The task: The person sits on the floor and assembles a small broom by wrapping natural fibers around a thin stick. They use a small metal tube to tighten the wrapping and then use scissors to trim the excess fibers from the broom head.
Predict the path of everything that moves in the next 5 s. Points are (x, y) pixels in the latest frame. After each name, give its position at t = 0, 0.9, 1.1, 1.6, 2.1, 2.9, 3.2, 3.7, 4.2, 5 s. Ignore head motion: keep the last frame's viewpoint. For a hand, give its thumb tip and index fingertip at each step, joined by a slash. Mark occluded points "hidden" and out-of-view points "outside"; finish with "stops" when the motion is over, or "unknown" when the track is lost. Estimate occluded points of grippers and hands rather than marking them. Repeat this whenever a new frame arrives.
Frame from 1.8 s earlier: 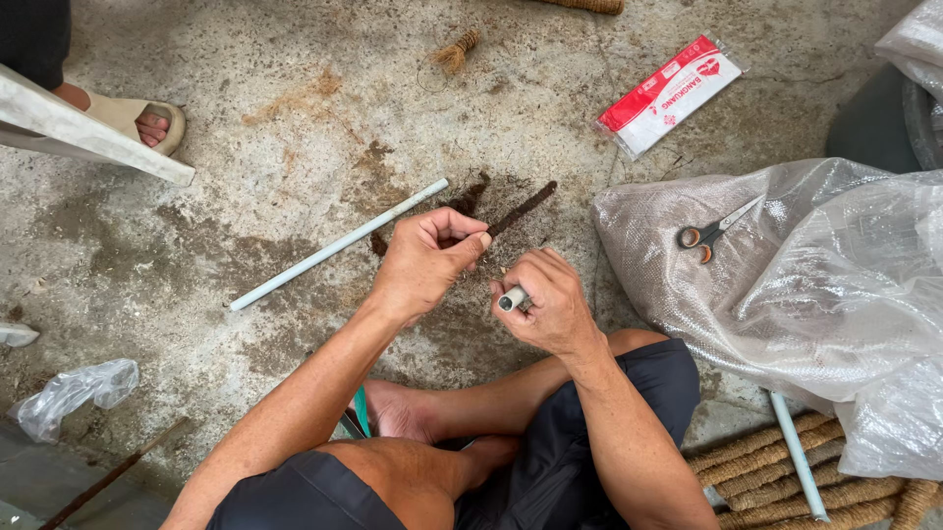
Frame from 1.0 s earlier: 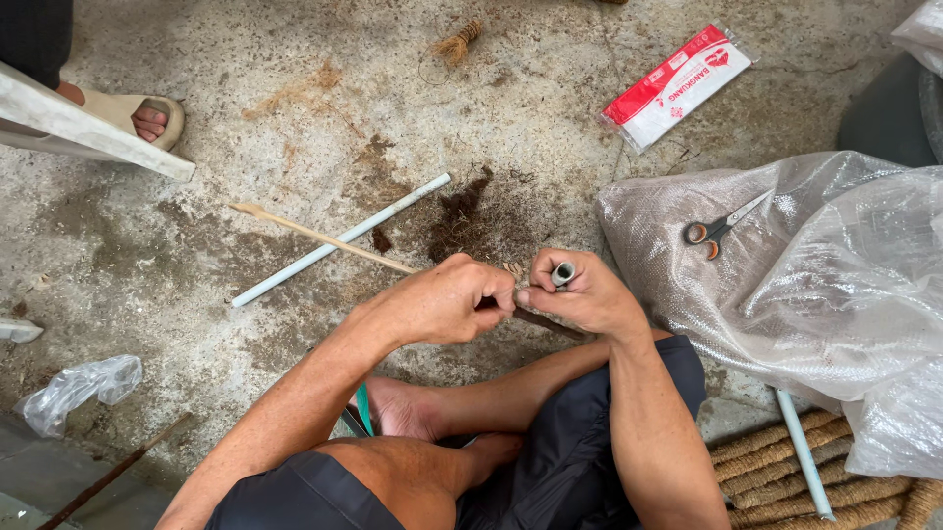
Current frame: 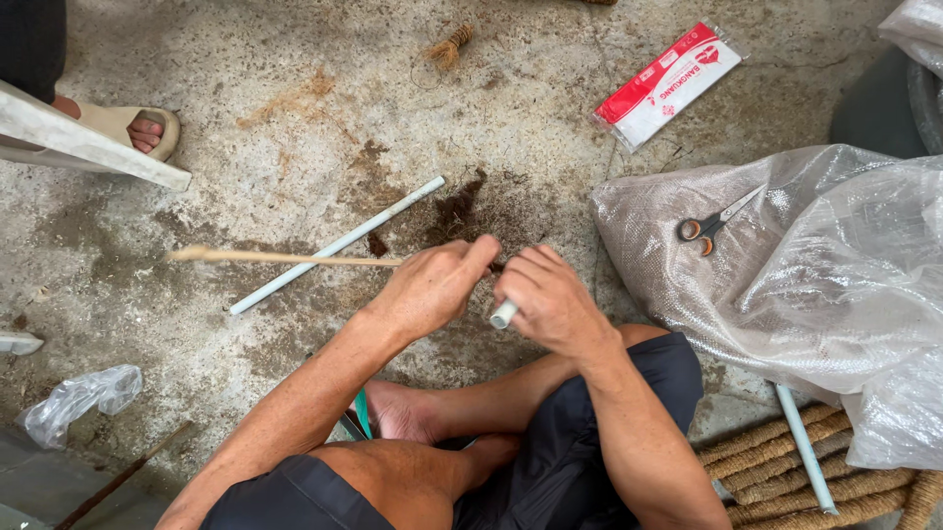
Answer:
thin stick wrapped with dark fiber: (435, 265) (481, 237) (485, 233) (425, 238) (498, 220) (491, 219) (494, 221) (495, 218) (548, 207) (565, 208)
short gray tube: (505, 311) (551, 267) (522, 294) (508, 292) (569, 217) (554, 219) (552, 220) (551, 224) (617, 201) (626, 212)
left hand: (466, 269)/(479, 256) (493, 238)/(491, 200) (494, 234)/(501, 195) (452, 270)/(483, 246) (498, 219)/(486, 188) (494, 222)/(487, 183) (493, 223)/(488, 181) (491, 219)/(487, 174) (455, 188)/(457, 174) (407, 239)/(399, 233)
right hand: (499, 298)/(509, 298) (509, 262)/(530, 275) (493, 278)/(517, 289) (492, 287)/(502, 287) (526, 222)/(550, 228) (515, 221)/(512, 210) (516, 220)/(510, 210) (515, 220)/(509, 211) (577, 192)/(572, 185) (585, 202)/(590, 196)

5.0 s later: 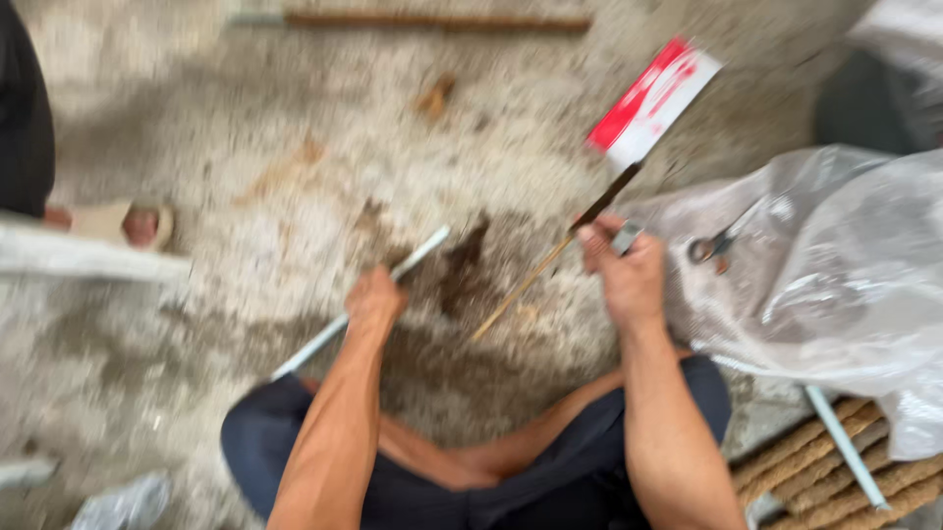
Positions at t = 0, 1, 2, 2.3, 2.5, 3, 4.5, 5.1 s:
thin stick wrapped with dark fiber: (563, 243) (530, 249) (522, 258) (520, 253) (531, 249) (541, 241) (491, 280) (500, 274)
short gray tube: (625, 238) (593, 239) (582, 245) (580, 242) (589, 244) (600, 238) (552, 293) (563, 286)
small clump of dark fiber: hidden (458, 248) (458, 239) (455, 232) (447, 228) (435, 213) (442, 225) (378, 202)
left hand: (397, 289)/(386, 284) (459, 247)/(451, 227) (461, 239)/(456, 219) (458, 233)/(445, 210) (449, 225)/(434, 197) (438, 210)/(435, 188) (450, 212)/(442, 178) (386, 192)/(382, 165)
right hand: (584, 236)/(585, 226) (551, 233)/(541, 225) (543, 240)/(533, 233) (542, 239)/(534, 230) (548, 240)/(541, 234) (561, 233)/(552, 223) (494, 285)/(493, 275) (509, 280)/(510, 266)

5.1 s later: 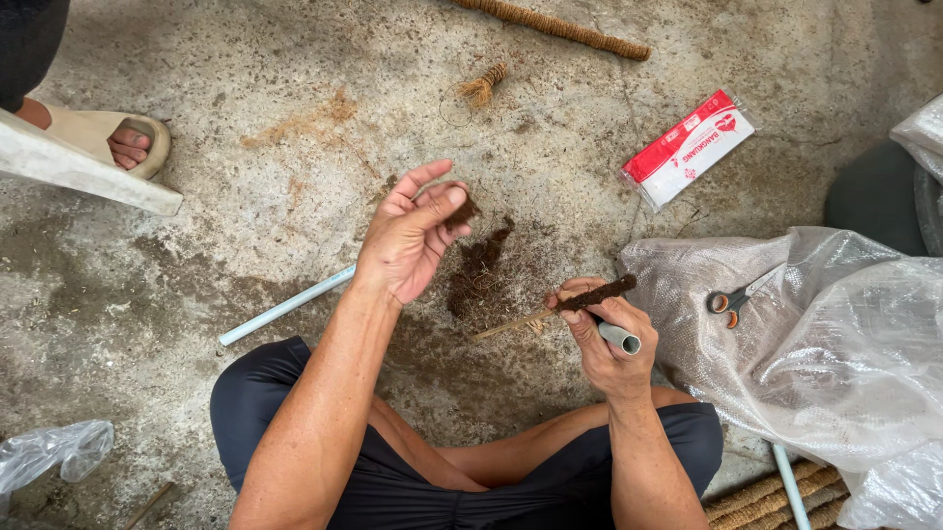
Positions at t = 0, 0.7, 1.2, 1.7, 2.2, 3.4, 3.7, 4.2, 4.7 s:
thin stick wrapped with dark fiber: (554, 309) (565, 298) (572, 294) (573, 295) (572, 297) (572, 287) stops
short gray tube: (619, 337) (626, 327) (633, 324) (633, 321) (630, 324) (629, 320) stops
small clump of dark fiber: (461, 211) (503, 254) (495, 279) (491, 254) (523, 264) (549, 285) (553, 289) (554, 292) (559, 298)
left hand: (452, 195)/(450, 164) (505, 257)/(513, 221) (507, 299)/(534, 283) (488, 281)/(498, 257) (527, 264)/(522, 217) (553, 297)/(552, 228) (554, 298)/(550, 226) (557, 298)/(547, 232) (553, 296)/(549, 234)
right hand: (563, 317)/(566, 303) (573, 302)/(580, 291) (584, 299)/(583, 280) (586, 296)/(585, 278) (578, 300)/(575, 284) (579, 293)/(580, 277) stops

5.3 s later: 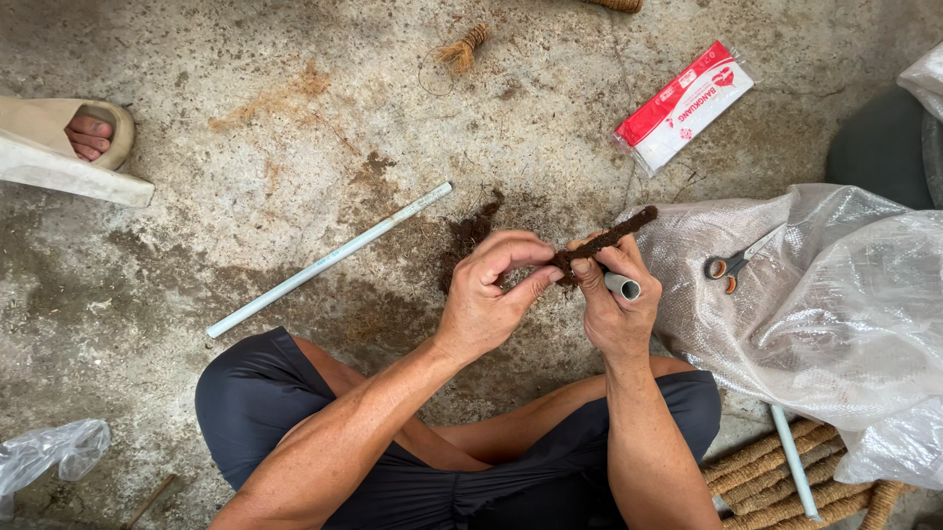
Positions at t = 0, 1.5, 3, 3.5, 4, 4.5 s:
right hand: (571, 266)/(573, 245) (574, 275)/(576, 251) (559, 278)/(569, 268) (582, 283)/(575, 260) (568, 285)/(570, 263) (560, 278)/(567, 265)

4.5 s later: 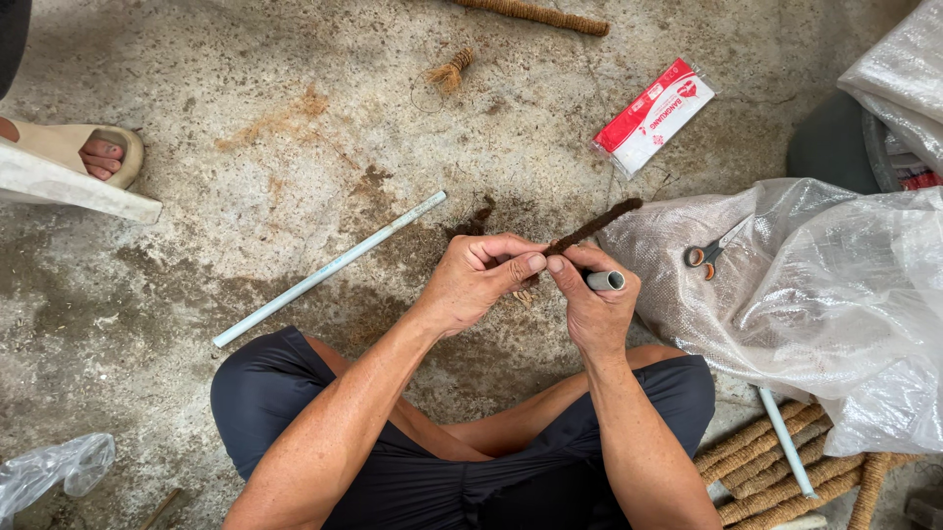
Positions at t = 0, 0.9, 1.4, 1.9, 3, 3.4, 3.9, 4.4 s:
thin stick wrapped with dark fiber: (542, 256) (532, 253) (517, 251) (459, 262) (520, 284) (519, 284) (504, 277) (500, 291)
short gray tube: (604, 281) (594, 289) (554, 310) (525, 350) (601, 291) (596, 306) (548, 358) (580, 322)
left hand: (537, 264)/(549, 254) (528, 254)/(536, 249) (523, 254)/(525, 238) (519, 258)/(525, 247) (552, 313)/(555, 291) (549, 300)/(551, 288) (543, 281)/(550, 275) (532, 325)/(541, 326)
right hand: (552, 266)/(558, 254) (554, 270)/(576, 289) (521, 288)/(548, 307) (529, 350)/(533, 340) (569, 289)/(574, 300) (568, 297)/(574, 317) (526, 340)/(545, 351) (568, 316)/(580, 313)

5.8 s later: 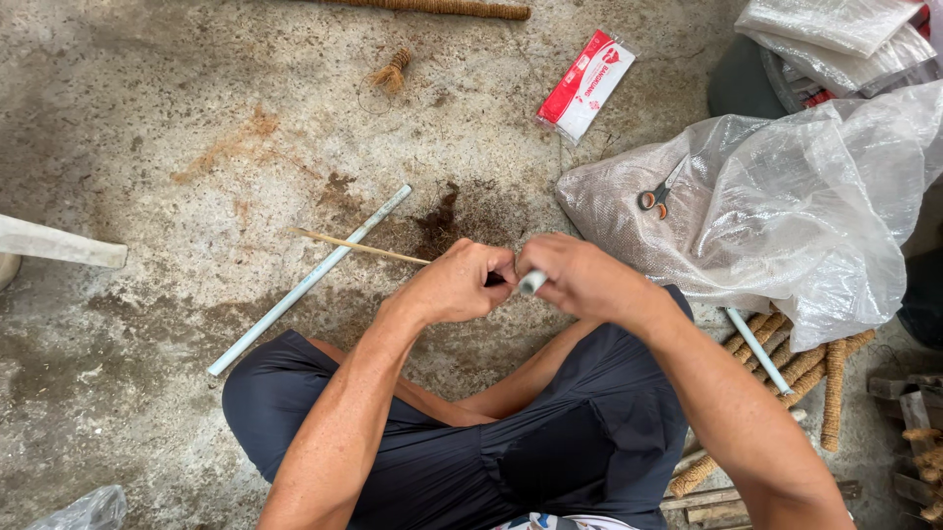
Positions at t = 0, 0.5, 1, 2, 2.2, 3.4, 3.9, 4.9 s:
thin stick wrapped with dark fiber: (464, 272) (489, 256) (490, 246) (467, 275) (479, 280) (472, 283) (470, 249) (489, 271)
short gray tube: (532, 281) (562, 242) (553, 261) (549, 272) (573, 235) (561, 242) (523, 279) (564, 245)
left hand: (505, 296)/(506, 295) (513, 267)/(513, 256) (510, 249)/(506, 241) (509, 296)/(513, 298) (523, 292)/(521, 288) (518, 295)/(519, 294) (499, 251)/(496, 248) (517, 282)/(514, 273)
right hand: (527, 292)/(528, 274) (532, 256)/(543, 263) (523, 255)/(531, 267) (536, 275)/(548, 266) (535, 252)/(565, 251) (530, 271)/(555, 264) (502, 286)/(514, 286) (537, 262)/(556, 264)

